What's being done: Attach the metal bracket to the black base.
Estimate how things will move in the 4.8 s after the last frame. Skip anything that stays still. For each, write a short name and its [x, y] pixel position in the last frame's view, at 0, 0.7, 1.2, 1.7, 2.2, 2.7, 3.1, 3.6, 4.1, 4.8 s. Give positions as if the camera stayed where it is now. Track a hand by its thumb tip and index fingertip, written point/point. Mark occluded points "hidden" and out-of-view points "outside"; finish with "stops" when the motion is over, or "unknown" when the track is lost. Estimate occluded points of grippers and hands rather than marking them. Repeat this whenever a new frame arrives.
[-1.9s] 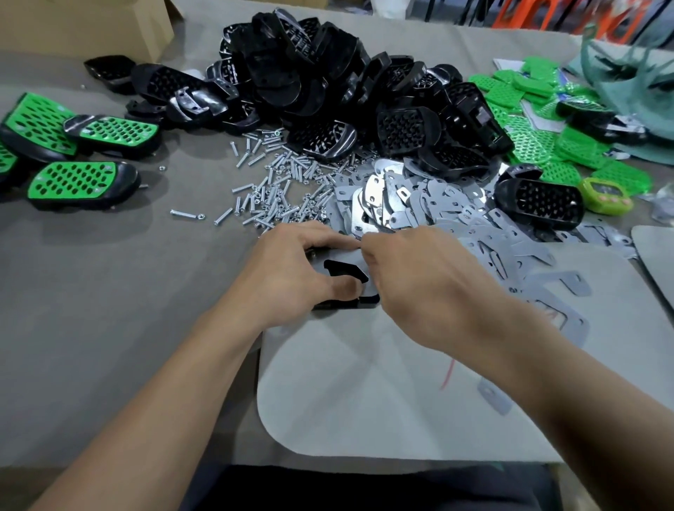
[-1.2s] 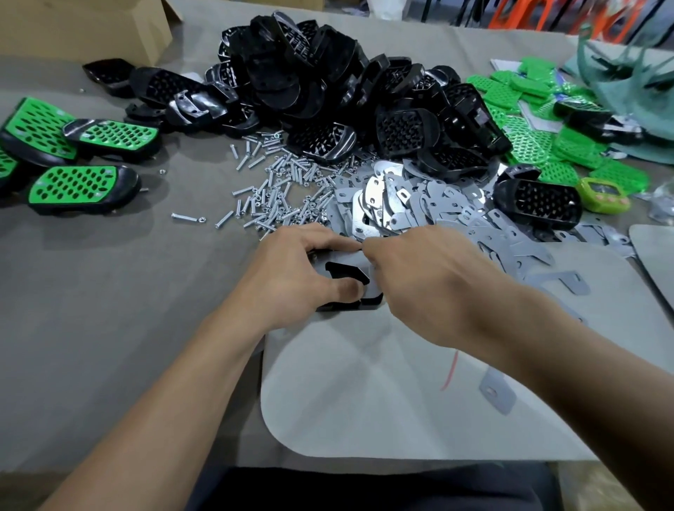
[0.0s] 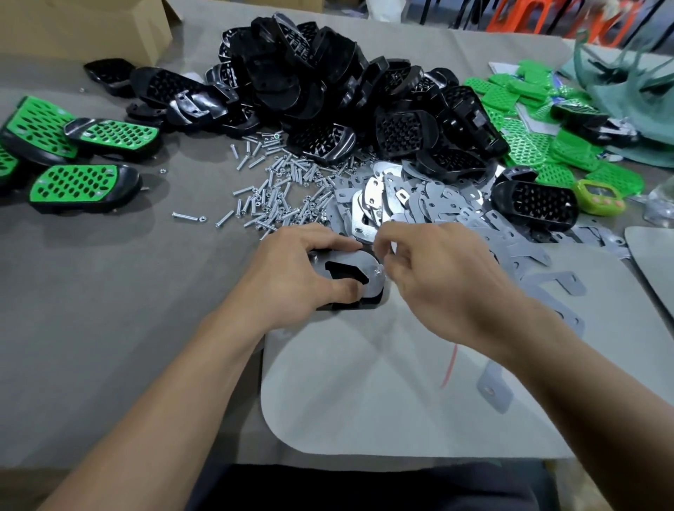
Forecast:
right hand: [397, 257]/[394, 267] [399, 281]/[368, 270] [392, 309]/[365, 273] [389, 277]/[373, 265] [381, 278]/[362, 270] [396, 275]/[387, 282] [391, 276]/[378, 280] [382, 265]/[388, 274] [390, 262]/[388, 270] [381, 269]/[373, 274]

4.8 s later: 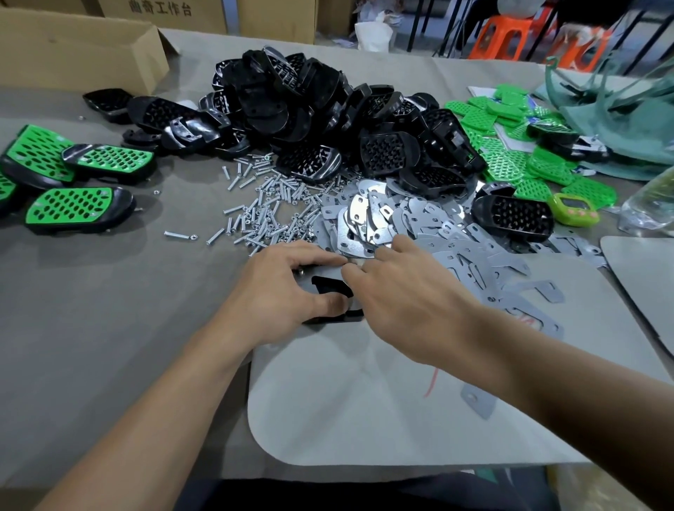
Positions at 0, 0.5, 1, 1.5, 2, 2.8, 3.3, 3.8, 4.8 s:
black base with green pad fitted: [327, 294] [328, 294] [326, 294] [328, 294] [327, 294] [328, 295] [329, 297] [311, 256] [322, 280]
silver metal bracket: [327, 275] [327, 275] [326, 275] [330, 275] [330, 275] [330, 275] [334, 284] [326, 253] [337, 278]
left hand: [349, 302]/[350, 263] [350, 302]/[353, 264] [348, 304]/[352, 263] [348, 303]/[348, 264] [346, 303]/[350, 262] [346, 305]/[349, 262] [342, 310]/[331, 208] [310, 257]/[315, 220] [332, 309]/[334, 230]
right hand: [364, 281]/[357, 286] [363, 279]/[356, 280] [367, 278]/[359, 285] [382, 287]/[368, 288] [374, 283]/[372, 286] [358, 275]/[369, 291] [346, 323]/[333, 266] [318, 299]/[325, 270] [349, 252]/[342, 267]

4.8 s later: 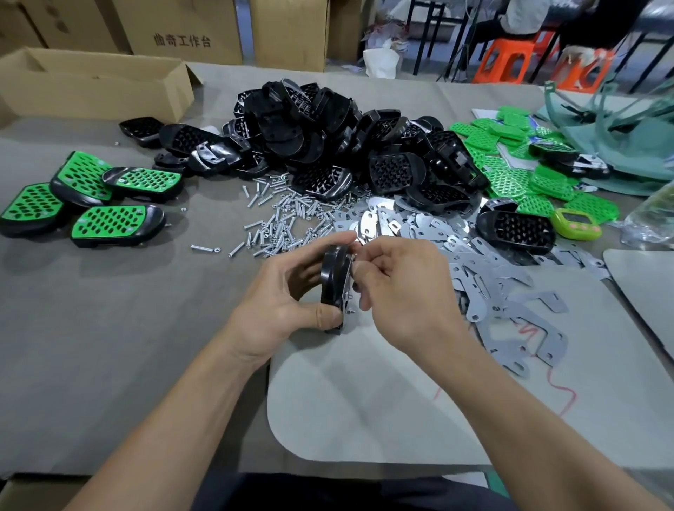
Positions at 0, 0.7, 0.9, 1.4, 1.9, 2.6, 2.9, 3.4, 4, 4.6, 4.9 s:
black base with green pad fitted: [336, 288] [331, 284] [331, 283] [330, 276] [326, 273] [338, 268] [337, 268] [337, 269] [343, 271] stops
silver metal bracket: [350, 287] [344, 279] [345, 279] [343, 274] [339, 270] [351, 264] [350, 264] [351, 267] [360, 265] [366, 269] [365, 269]
left hand: [345, 314]/[347, 243] [342, 310]/[340, 242] [344, 309]/[342, 244] [343, 310]/[340, 239] [340, 308]/[341, 234] [343, 278]/[339, 277] [349, 287]/[344, 272] [352, 284]/[346, 274] [352, 288]/[348, 267] [338, 275]/[334, 261] [348, 281]/[347, 265]
right hand: [360, 263]/[354, 276] [348, 292]/[361, 298] [351, 289]/[357, 300] [349, 287]/[346, 300] [340, 278]/[341, 309] [357, 280]/[350, 293] [353, 277]/[353, 292] [353, 284]/[346, 297] [358, 275]/[352, 298] [365, 278]/[356, 285] [367, 276]/[359, 294]

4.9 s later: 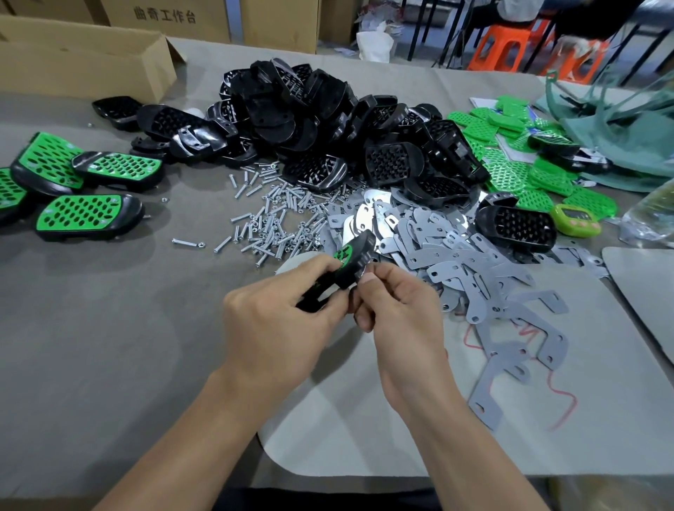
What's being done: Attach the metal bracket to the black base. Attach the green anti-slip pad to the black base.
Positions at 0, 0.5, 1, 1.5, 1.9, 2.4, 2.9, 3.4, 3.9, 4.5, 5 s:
black base with green pad fitted: [338, 271] [325, 274] [326, 271] [330, 275] [327, 272] [322, 268] [307, 253] [330, 255] [340, 257] [329, 239] [277, 246]
silver metal bracket: [362, 270] [345, 266] [344, 263] [349, 270] [346, 267] [328, 262] [312, 258] [341, 257] [354, 263] hidden hidden
left hand: [344, 283]/[343, 266] [327, 277]/[324, 254] [324, 276]/[320, 257] [329, 278]/[328, 261] [332, 277]/[326, 257] [319, 277]/[321, 252] [298, 264]/[301, 236] [326, 302]/[339, 246] [333, 309]/[351, 272] [314, 283]/[316, 237] [255, 239]/[255, 209]
right hand: [364, 277]/[355, 297] [351, 278]/[346, 302] [338, 289]/[340, 295] [345, 286]/[342, 293] [344, 282]/[338, 295] [340, 279]/[337, 293] [328, 296]/[343, 277] [342, 307]/[344, 298] [340, 299]/[336, 305] [321, 264]/[318, 254] [284, 248]/[265, 246]

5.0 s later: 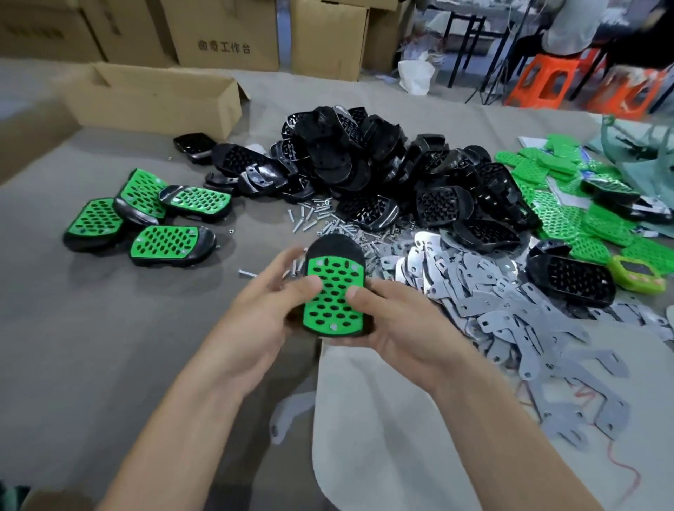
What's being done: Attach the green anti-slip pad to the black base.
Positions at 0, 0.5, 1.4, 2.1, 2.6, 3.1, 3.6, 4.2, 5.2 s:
black base with green pad fitted: [335, 287] [170, 200] [164, 229] stops
black perforated plastic base: [369, 211] [369, 211] [331, 216] [411, 246] [413, 232] [361, 227] [362, 223] [363, 216] [363, 216]
black perforated plastic base: [443, 205] [443, 205] [443, 205] [443, 205] [443, 205] [432, 199] [376, 229] [412, 235] [452, 241]
left hand: [321, 283]/[319, 252] [167, 228]/[149, 194] [309, 241]/[314, 228] [385, 224]/[399, 225] [390, 236]/[389, 218] [356, 240]/[355, 203] [393, 248]/[372, 202] [418, 237]/[423, 215] [432, 217]/[453, 225]
right hand: [345, 291]/[325, 287] [187, 234]/[186, 183] [326, 239]/[326, 187] [433, 234]/[414, 230] [444, 227]/[428, 228] [422, 216]/[438, 186] [428, 214]/[418, 199] [493, 232]/[478, 222] [533, 216]/[544, 158]

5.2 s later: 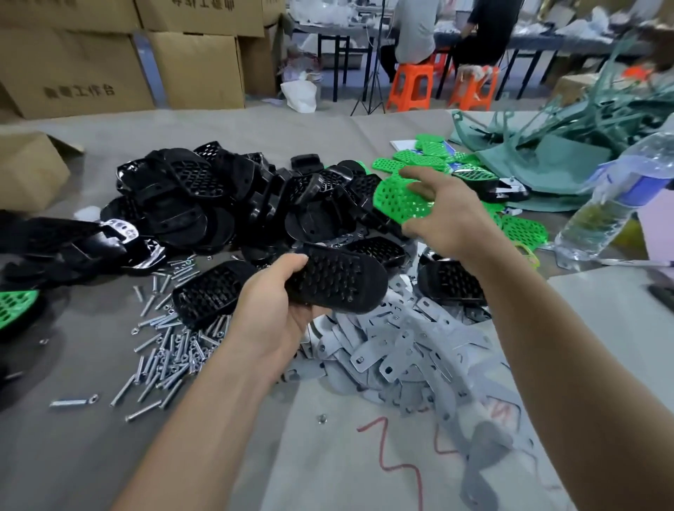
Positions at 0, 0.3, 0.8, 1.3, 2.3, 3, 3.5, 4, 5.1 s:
black perforated plastic base: [333, 279] [293, 291] [281, 286] [272, 275] [289, 285] [300, 285] [305, 279] [308, 289] [297, 286]
green perforated anti-slip pad: [403, 199] [300, 248] [303, 261] [287, 281] [295, 288] [293, 290] [296, 281] [299, 293] [290, 294]
left hand: [302, 258]/[327, 262] [261, 262]/[293, 257] [252, 260]/[283, 257] [249, 260]/[270, 259] [250, 273]/[267, 256] [279, 289]/[276, 258] [276, 282]/[275, 247] [288, 269]/[293, 263] [294, 275]/[293, 271]
right hand: [409, 228]/[402, 167] [323, 290]/[294, 226] [317, 298]/[303, 237] [285, 309]/[316, 201] [292, 286]/[296, 265] [285, 289]/[339, 265] [311, 262]/[302, 262] [308, 272]/[303, 271] [307, 275]/[291, 266]

